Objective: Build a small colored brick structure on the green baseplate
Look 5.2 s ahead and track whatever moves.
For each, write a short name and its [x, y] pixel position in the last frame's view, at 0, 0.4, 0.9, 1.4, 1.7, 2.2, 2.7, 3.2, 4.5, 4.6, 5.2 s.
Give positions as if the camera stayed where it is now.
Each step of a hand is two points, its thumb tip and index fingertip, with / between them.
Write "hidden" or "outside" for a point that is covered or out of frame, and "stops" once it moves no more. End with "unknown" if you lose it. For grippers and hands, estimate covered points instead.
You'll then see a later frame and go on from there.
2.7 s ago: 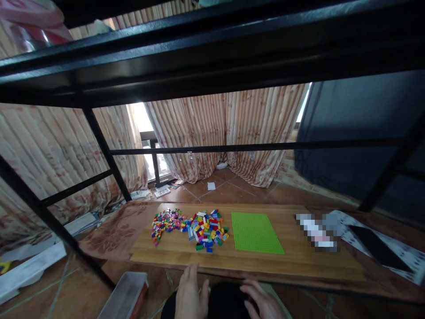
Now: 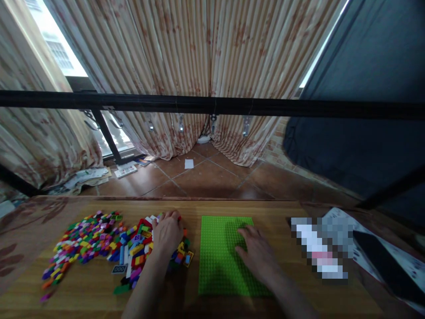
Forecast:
left hand: [178, 222]/[180, 220] [195, 222]/[197, 214] [211, 241]/[204, 222] [213, 239]/[204, 222] [214, 236]/[202, 223] [219, 231]/[209, 222] [214, 227]/[202, 217] [224, 234]/[222, 227] [210, 236]/[207, 230] [209, 237]/[206, 229] [200, 236]/[198, 226]
right hand: [241, 246]/[239, 233] [244, 249]/[240, 231] [246, 243]/[252, 224] [245, 240]/[252, 222] [246, 240]/[252, 223] [244, 239]/[250, 224] [249, 228]/[252, 221] [252, 220]/[247, 220] [250, 228]/[250, 219] unknown

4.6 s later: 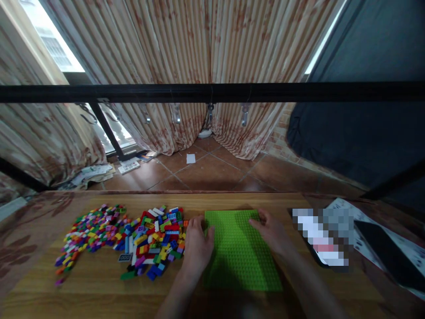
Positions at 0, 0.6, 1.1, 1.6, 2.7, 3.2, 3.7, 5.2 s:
left hand: [210, 228]/[207, 221] [201, 227]/[199, 218] [208, 225]/[208, 218] [219, 231]/[221, 225] [188, 212]/[186, 209] [189, 212]/[187, 209] [200, 216]/[200, 213] [225, 242]/[227, 231]

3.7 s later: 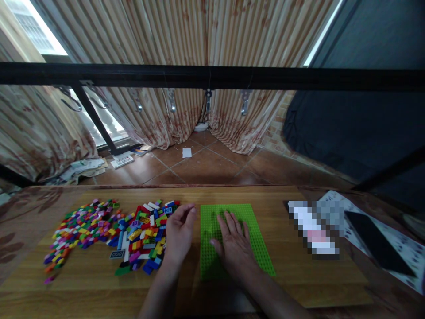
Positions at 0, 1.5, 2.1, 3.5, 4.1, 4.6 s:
yellow brick: [181, 241] [181, 241] [181, 241] [181, 241] [181, 241] [193, 232]
left hand: [196, 210]/[196, 207] [221, 235]/[223, 224] [221, 235]/[223, 224] [158, 208]/[158, 206] [153, 211]/[156, 208] [183, 217]/[184, 213]
right hand: [214, 239]/[219, 217] [252, 224]/[252, 210] [249, 226]/[246, 214] [204, 243]/[197, 234] [187, 251]/[186, 235] [195, 240]/[194, 228]

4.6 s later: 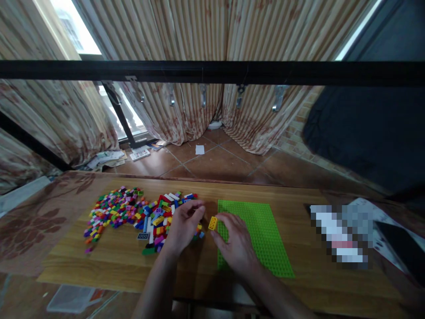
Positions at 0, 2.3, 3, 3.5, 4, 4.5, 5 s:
yellow brick: [213, 223] [234, 223] [233, 217] [231, 222] [227, 224] [225, 226] [228, 222]
gray brick: [143, 236] [143, 236] [143, 236] [143, 236] [143, 236] [144, 240] [197, 221]
left hand: [206, 207]/[205, 205] [239, 217]/[236, 214] [233, 213]/[236, 212] [229, 218]/[233, 216] [136, 226]/[135, 229] [146, 242]/[145, 238] [198, 222]/[198, 230]

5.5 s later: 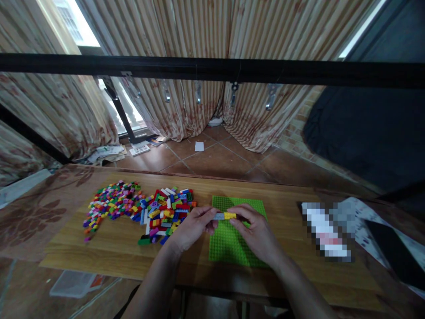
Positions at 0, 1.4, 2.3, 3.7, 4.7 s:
yellow brick: [230, 215] [241, 217] [235, 216] [248, 215] [247, 215]
gray brick: [218, 216] [230, 215] [225, 215] [230, 211] [232, 213]
left hand: [218, 210]/[219, 222] [224, 217]/[226, 208] [231, 221]/[234, 218] [229, 214]/[234, 213] [220, 213]/[231, 207]
right hand: [232, 219]/[226, 214] [235, 221]/[230, 217] [237, 220]/[228, 206] [249, 217]/[246, 216] [241, 217]/[236, 211]

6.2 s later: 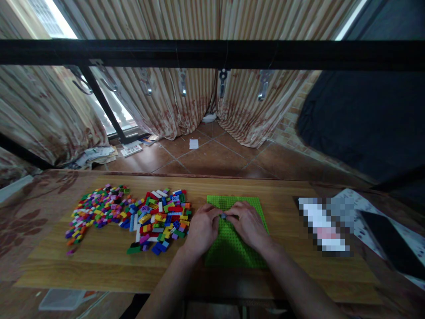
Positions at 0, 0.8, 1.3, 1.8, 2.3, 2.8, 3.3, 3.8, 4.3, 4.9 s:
left hand: [217, 217]/[226, 214] [221, 215]/[225, 217] [222, 218]/[225, 209] [222, 218]/[225, 217] [221, 219]/[226, 216] [221, 219]/[226, 215] [223, 220]/[229, 215] [227, 222]/[233, 216] [224, 219]/[231, 212] [212, 210]/[220, 203]
right hand: [227, 217]/[223, 217] [227, 217]/[224, 214] [246, 222]/[244, 212] [242, 219]/[240, 218] [237, 219]/[234, 216] [238, 220]/[234, 214] [238, 219]/[234, 215] [238, 218]/[234, 215] [244, 213]/[239, 209] [247, 209]/[242, 209]

